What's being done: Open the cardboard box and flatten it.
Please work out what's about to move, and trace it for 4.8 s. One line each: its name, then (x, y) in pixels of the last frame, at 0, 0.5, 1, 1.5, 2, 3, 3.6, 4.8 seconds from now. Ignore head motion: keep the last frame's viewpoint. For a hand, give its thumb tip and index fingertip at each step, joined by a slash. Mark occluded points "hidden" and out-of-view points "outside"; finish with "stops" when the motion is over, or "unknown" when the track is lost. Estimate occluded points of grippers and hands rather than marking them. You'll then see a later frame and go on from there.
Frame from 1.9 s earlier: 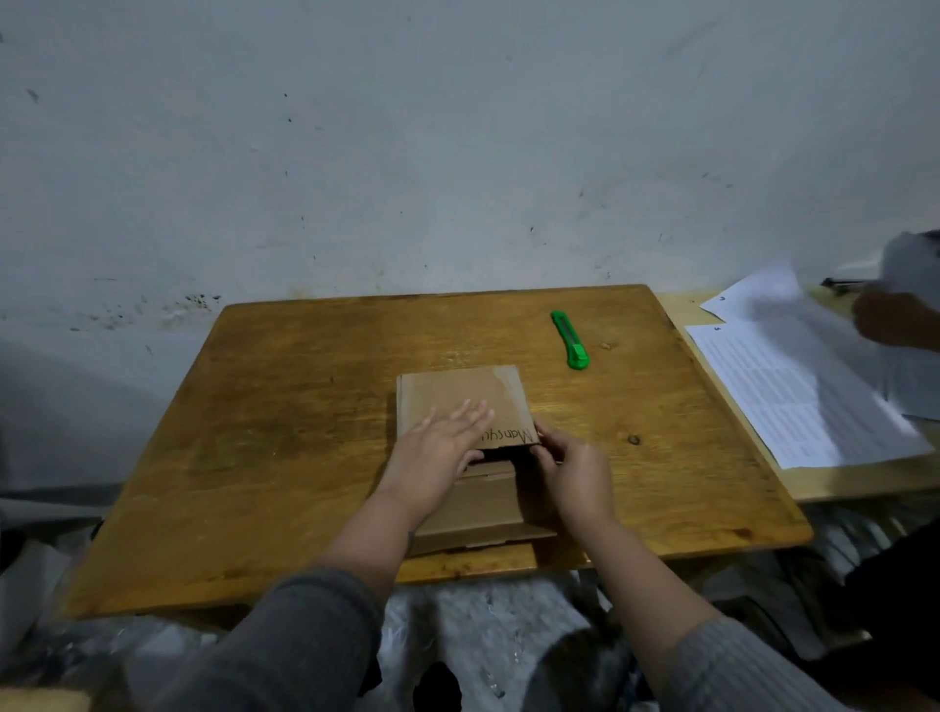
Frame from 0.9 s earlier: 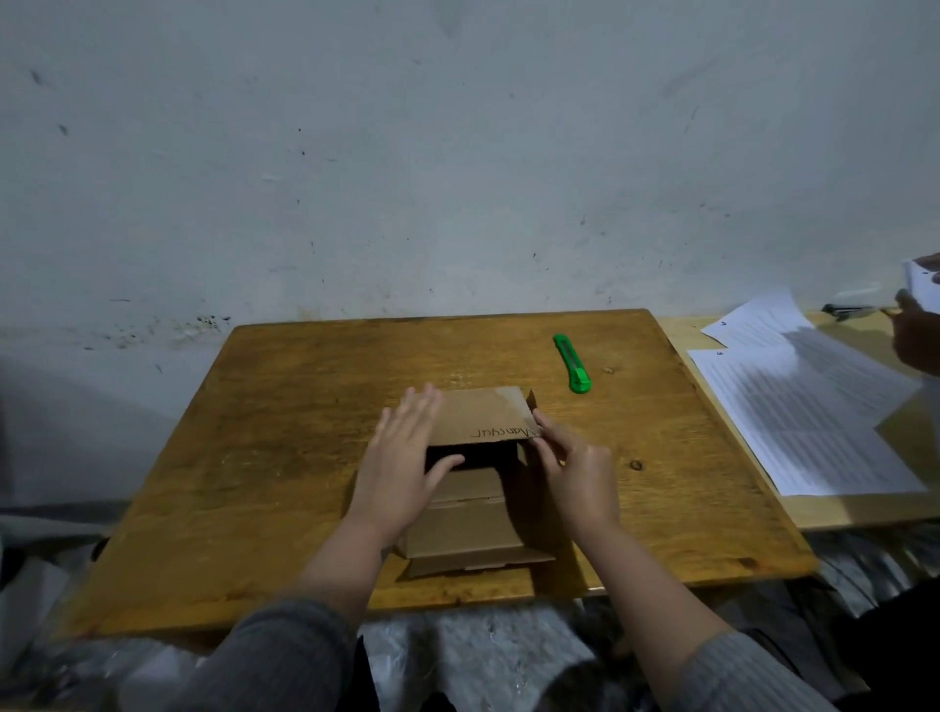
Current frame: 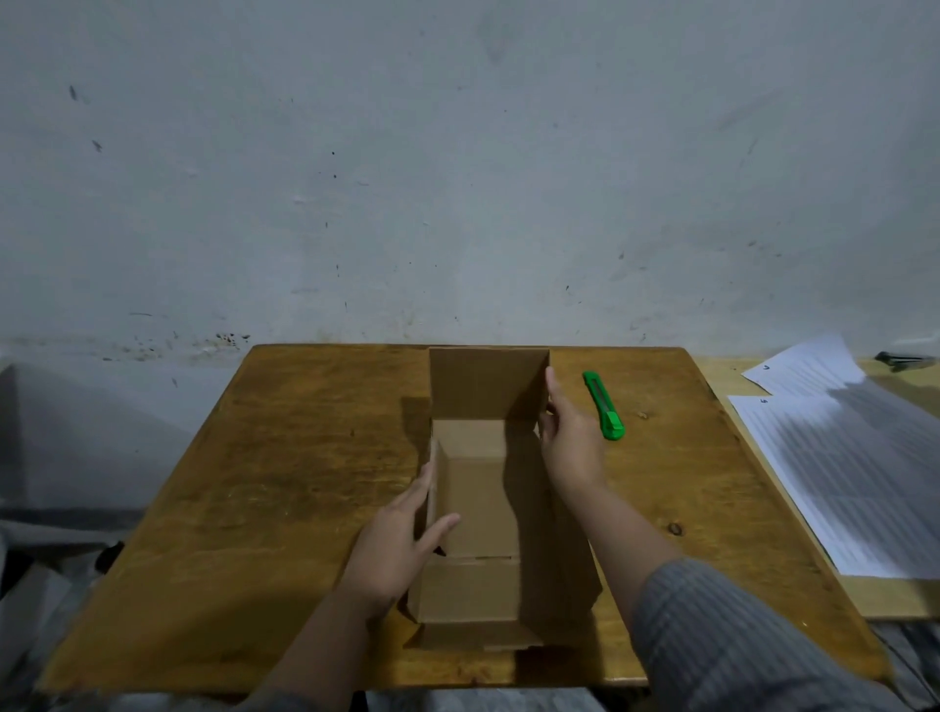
brown cardboard box: (492, 499) (492, 499) (487, 482) (481, 507) (482, 505) (480, 502) (481, 492) (473, 470)
left hand: (458, 510)/(430, 450) (450, 503)/(427, 450) (457, 528)/(450, 470) (399, 536)/(372, 495) (370, 523)/(355, 493) (406, 474)/(374, 428) (452, 473)/(418, 428) (463, 517)/(406, 462)
right hand: (546, 415)/(552, 365) (527, 393)/(534, 369) (463, 532)/(473, 489) (445, 587)/(463, 521) (448, 586)/(464, 521) (508, 497)/(507, 444) (528, 439)/(547, 409) (557, 369)/(569, 347)

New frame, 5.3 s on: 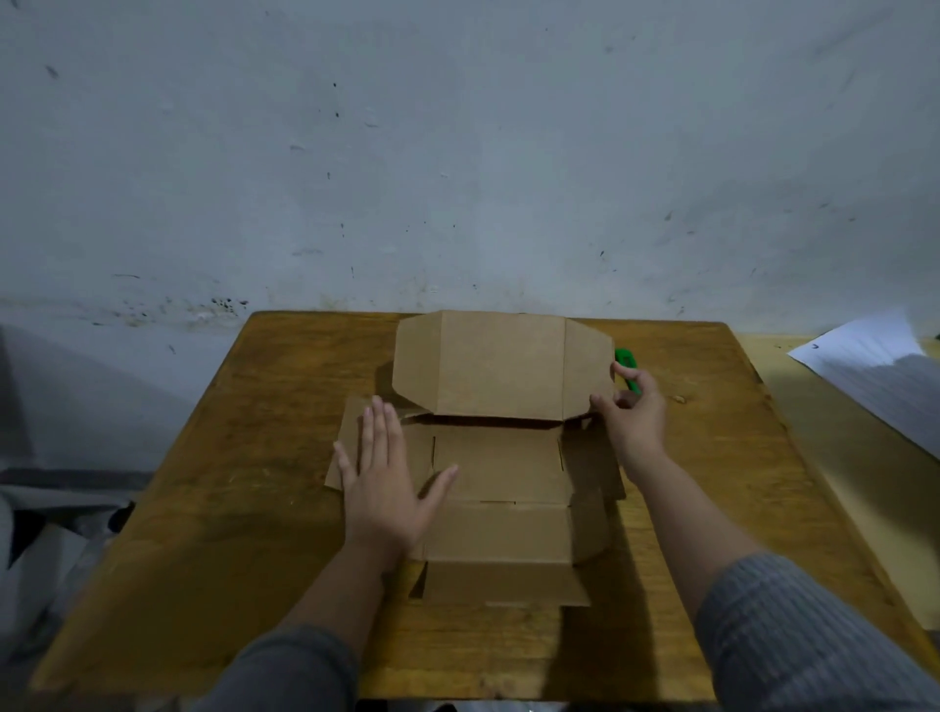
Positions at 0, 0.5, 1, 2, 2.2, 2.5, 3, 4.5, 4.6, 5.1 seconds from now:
brown cardboard box: (496, 458) (498, 455) (500, 472) (489, 512) (489, 508) (491, 503) (487, 505) (487, 483) (482, 485) (465, 488)
left hand: (454, 459)/(382, 400) (474, 339)/(472, 297) (454, 366)/(474, 347) (456, 554)/(465, 516) (467, 511)/(464, 461) (453, 505)/(454, 455) (449, 511)/(450, 459) (471, 524)/(450, 459) stops
right hand: (594, 395)/(612, 369) (595, 399)/(612, 377) (573, 363)/(566, 353) (543, 532)/(539, 490) (549, 545)/(542, 499) (564, 536)/(548, 495) (583, 594)/(577, 553) (607, 489)/(606, 458) (596, 489)/(586, 460) (538, 523)/(528, 469)

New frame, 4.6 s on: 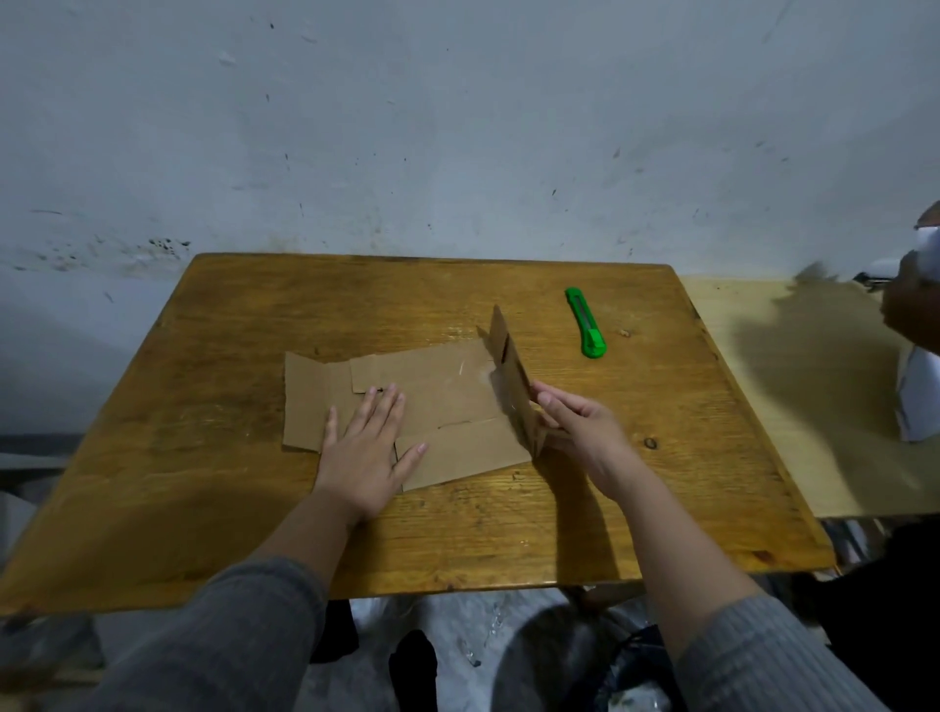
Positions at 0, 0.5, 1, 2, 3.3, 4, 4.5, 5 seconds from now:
brown cardboard box: (435, 408) (418, 412) (413, 397) (429, 395) (444, 387) stops
left hand: (423, 442)/(404, 388) (423, 441)/(402, 388) (401, 436)/(385, 391) (403, 398)/(378, 330) (424, 388)/(406, 363) (451, 400)/(441, 371) (459, 409)/(444, 376) (448, 376)/(431, 341)
right hand: (541, 406)/(532, 382) (488, 441)/(479, 393) (482, 426)/(479, 387) (484, 424)/(479, 385) (481, 425)/(480, 384) (481, 428)/(499, 370) (465, 370)/(467, 333) (465, 373)/(468, 339)

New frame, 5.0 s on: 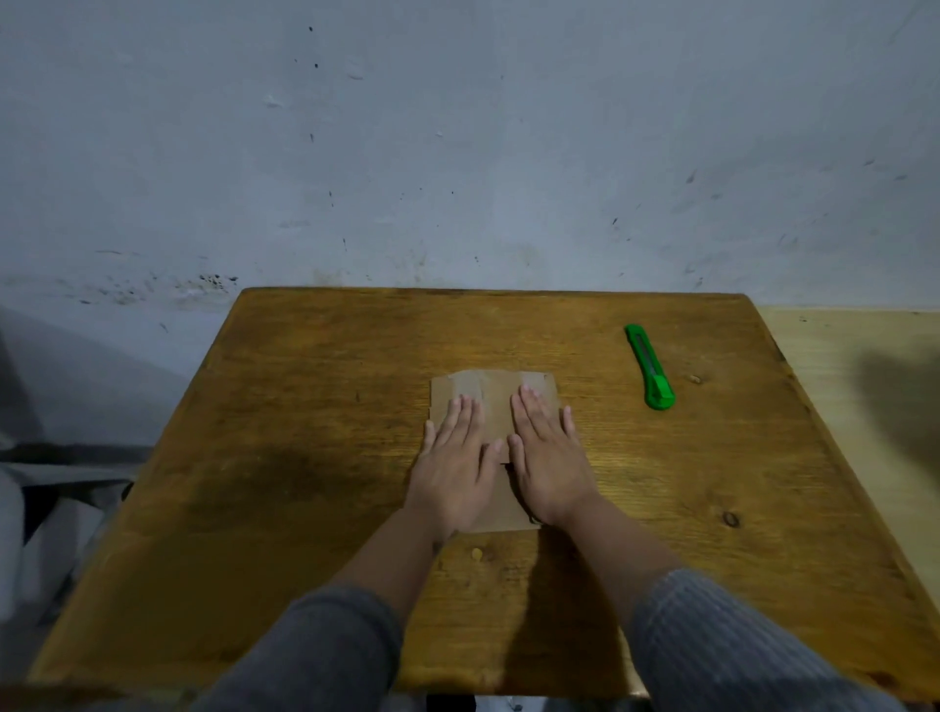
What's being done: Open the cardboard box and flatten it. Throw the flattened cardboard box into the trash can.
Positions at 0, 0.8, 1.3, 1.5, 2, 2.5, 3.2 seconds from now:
brown cardboard box: (495, 445) (494, 445) (496, 445) (501, 452) (707, 649) outside outside
left hand: (496, 436)/(478, 393) (488, 428)/(477, 383) (483, 426)/(444, 393) (489, 432)/(461, 394) (695, 632)/(670, 560) outside outside
right hand: (516, 435)/(518, 390) (512, 435)/(518, 395) (523, 425)/(534, 387) (526, 432)/(524, 392) (746, 636)/(751, 567) outside outside

